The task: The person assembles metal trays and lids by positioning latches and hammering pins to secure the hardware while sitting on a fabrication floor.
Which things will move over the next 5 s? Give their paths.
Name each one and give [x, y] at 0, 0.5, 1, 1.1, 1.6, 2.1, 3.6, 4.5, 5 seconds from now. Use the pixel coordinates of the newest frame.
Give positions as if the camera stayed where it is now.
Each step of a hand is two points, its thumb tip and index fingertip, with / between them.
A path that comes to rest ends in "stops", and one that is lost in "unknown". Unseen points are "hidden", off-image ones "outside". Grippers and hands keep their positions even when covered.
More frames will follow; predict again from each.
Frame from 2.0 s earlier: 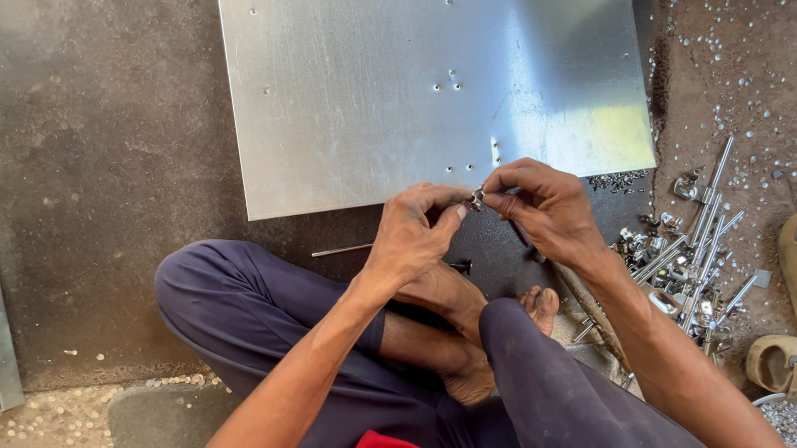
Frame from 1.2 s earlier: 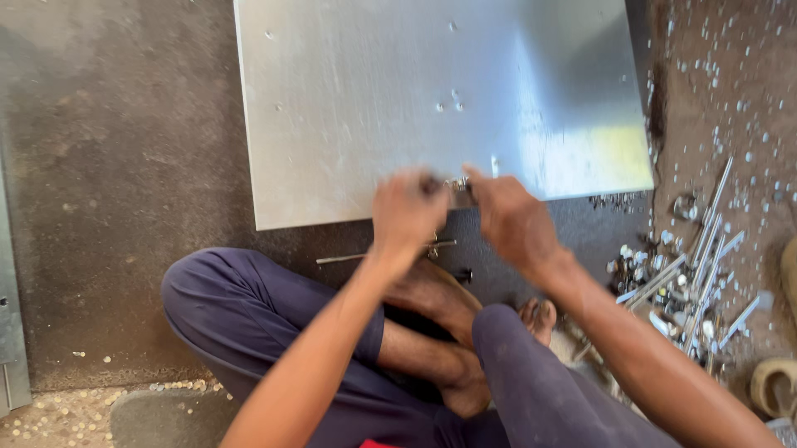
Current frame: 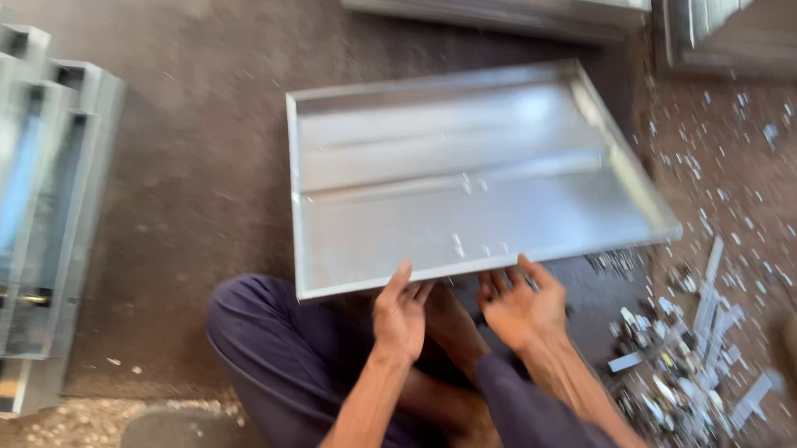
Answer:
shallow sheet metal lid: [463, 180] [453, 152] [452, 106] [440, 109] [430, 137] [413, 137] [427, 144] [450, 107] [467, 102]
wooden-handled hammer: [564, 341] [564, 341] [564, 341] [564, 341] [560, 327] [555, 311] [656, 330] [539, 160] [502, 206]
rectangular steel anvil block: hidden hidden [452, 232] [459, 196] stops
left hand: [407, 273]/[416, 268] [449, 230]/[451, 229] [455, 151]/[443, 163] [438, 168]/[435, 176] [449, 234]/[439, 239] [430, 230]/[431, 225] [435, 235]/[419, 214] [450, 196]/[438, 188] [448, 195]/[429, 174]
right hand: [522, 258]/[506, 255] [476, 268]/[483, 248] [448, 215]/[484, 195] [493, 200]/[497, 188] [546, 232]/[555, 233] [467, 257]/[463, 232] [471, 266]/[475, 246] [520, 222]/[535, 223] [521, 250]/[530, 274]

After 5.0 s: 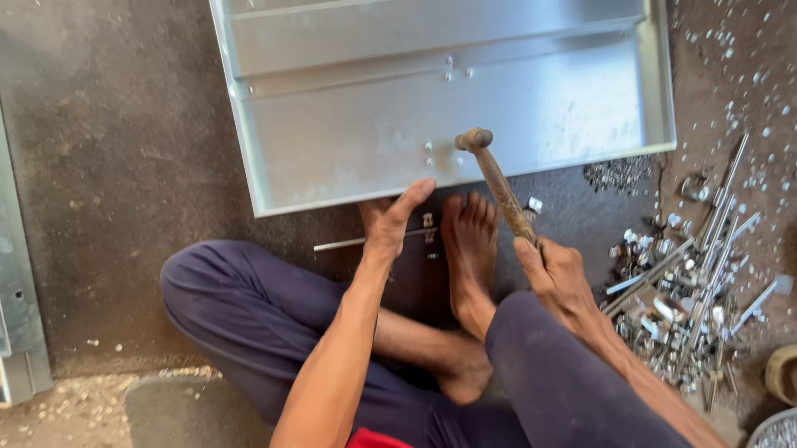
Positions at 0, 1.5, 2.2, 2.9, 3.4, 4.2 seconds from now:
shallow sheet metal lid: [446, 68] [486, 45] stops
wooden-handled hammer: [501, 193] [618, 252] stops
small metal hasp staple with red film: [533, 207] [514, 218] [493, 222] [506, 205] [505, 200] [502, 220]
left hand: [431, 188]/[405, 156] [540, 217]/[552, 205] [514, 220]/[516, 215] [521, 208]/[523, 206] [516, 205]/[517, 202] [505, 221]/[506, 209]
right hand: [525, 246]/[536, 270] [623, 256]/[627, 244] [633, 202]/[641, 191] [547, 220]/[549, 217] [534, 213]/[534, 205] [541, 215]/[534, 201]

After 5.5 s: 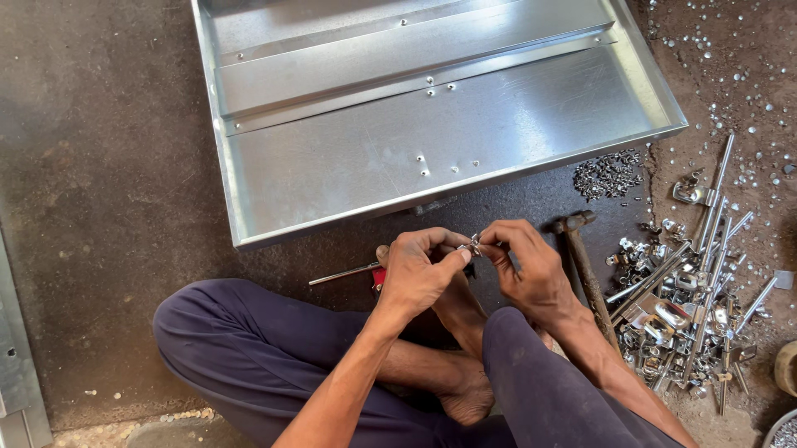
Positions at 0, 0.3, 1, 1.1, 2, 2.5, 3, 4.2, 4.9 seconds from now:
shallow sheet metal lid: [423, 87] [423, 87] [384, 2] outside [377, 158] [394, 143] [406, 126] [413, 129] [415, 130]
wooden-handled hammer: [590, 280] [590, 280] [590, 280] [590, 280] [590, 280] [590, 280] hidden [497, 255] [644, 225]
small metal hasp staple with red film: [473, 245] [473, 252] [380, 49] outside hidden hidden hidden hidden hidden
left hand: [465, 253]/[470, 246] [464, 256]/[470, 246] outside outside [363, 232]/[366, 212] [368, 242]/[376, 226] [384, 226]/[384, 221] [405, 250]/[394, 234] [406, 249]/[395, 230]
right hand: [482, 248]/[485, 236] [486, 257]/[482, 237] [403, 91]/[410, 73] [373, 25]/[382, 2] [464, 183]/[428, 182] [439, 222]/[426, 218] [495, 204]/[504, 193] [534, 313]/[529, 305] [508, 289]/[512, 283]

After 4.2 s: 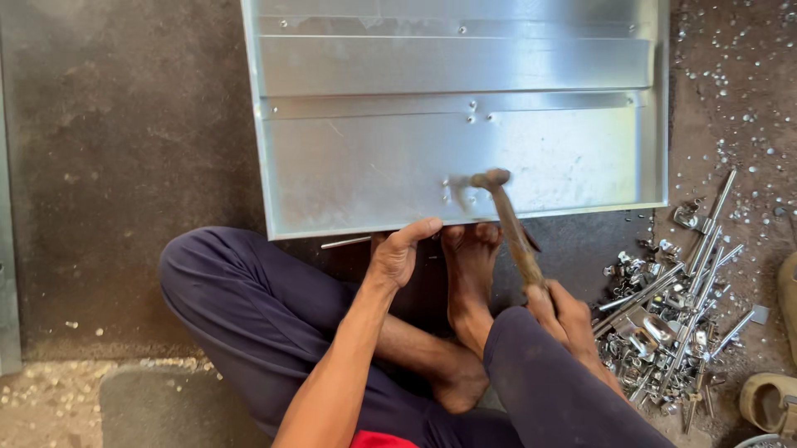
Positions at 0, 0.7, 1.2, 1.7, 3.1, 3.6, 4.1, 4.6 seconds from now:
shallow sheet metal lid: [461, 97] [461, 98] [467, 97] [463, 98] [470, 69] [453, 70] [455, 66] [459, 57]
wooden-handled hammer: [517, 239] [683, 225] [720, 298] [529, 244] [566, 212] [563, 247] [492, 220] [593, 218]
left hand: [432, 221]/[421, 203] [431, 220]/[422, 200] [431, 226]/[434, 219] [433, 232]/[436, 222] [421, 187]/[431, 190] [300, 137]/[281, 159] [327, 167]/[301, 156] [331, 164]/[302, 153]
right hand: [546, 299]/[540, 292] [531, 272]/[532, 268] [588, 277]/[578, 258] [530, 313]/[535, 312] [460, 198]/[472, 169] [571, 275]/[600, 260] [532, 273]/[524, 270] [445, 233]/[441, 220]

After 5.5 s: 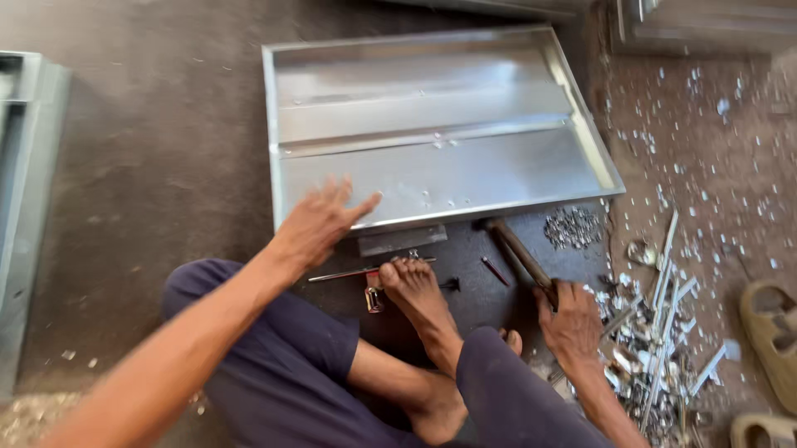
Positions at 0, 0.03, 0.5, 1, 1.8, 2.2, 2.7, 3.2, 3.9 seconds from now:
shallow sheet metal lid: [433, 131] [437, 128] [331, 131] [419, 134] [418, 134] [424, 125] stops
small metal bolt guide bracket: hidden hidden hidden [304, 66] [327, 91] [341, 101] stops
small metal hasp staple with red film: hidden hidden hidden [314, 87] [333, 119] [342, 145] [342, 145] [342, 145] hidden
sliding bolt rod with hasp: [371, 270] [371, 270] [371, 270] [371, 270] [410, 304] [404, 159] [427, 125] [398, 105] [381, 106]
left hand: [333, 238]/[370, 182] [328, 234]/[378, 186] [216, 77]/[201, 2] [320, 245]/[336, 227] [456, 321]/[464, 299] [432, 171]/[450, 160] [461, 140]/[469, 139] [431, 111]/[436, 114] [409, 115]/[408, 108]
right hand: [540, 295]/[556, 291] [540, 292]/[558, 282] [438, 278]/[437, 255] [449, 306]/[408, 264] [503, 248]/[496, 262] [566, 206]/[563, 207] [563, 198]/[564, 200] [552, 158]/[552, 158] [416, 102]/[414, 105]

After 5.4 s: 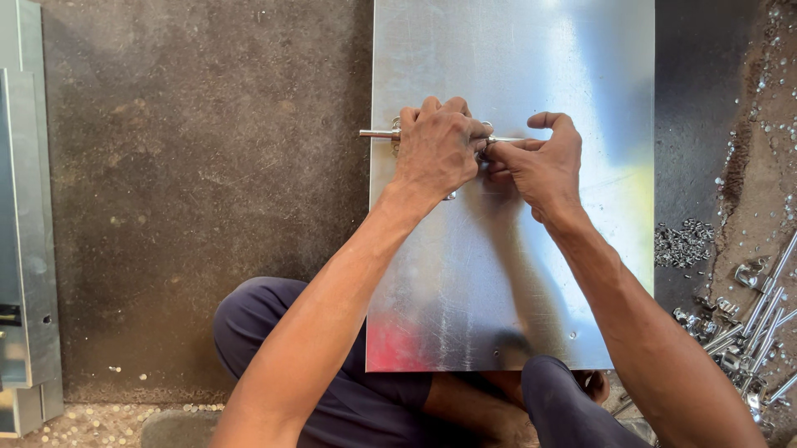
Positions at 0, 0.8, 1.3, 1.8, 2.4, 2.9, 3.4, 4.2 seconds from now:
shallow sheet metal lid: [513, 168] [498, 243] hidden outside [479, 174] [477, 108] [511, 77] [462, 89]
wooden-handled hammer: [659, 364] [659, 364] [659, 364] [659, 364] [659, 364] [659, 364] [659, 364] [656, 288]
small metal bolt guide bracket: [396, 134] [382, 143] hidden hidden hidden hidden hidden hidden
sliding bolt rod with hasp: [442, 137] [440, 134] outside [667, 329] [520, 306] [500, 240] [490, 225] [476, 259]
rectangular steel anvil block: hidden hidden hidden hidden hidden [491, 273] [480, 247] hidden
left hand: [479, 143]/[486, 135] [394, 370]/[369, 189] unknown
right hand: [492, 146]/[529, 120] [509, 164]/[501, 129] unknown

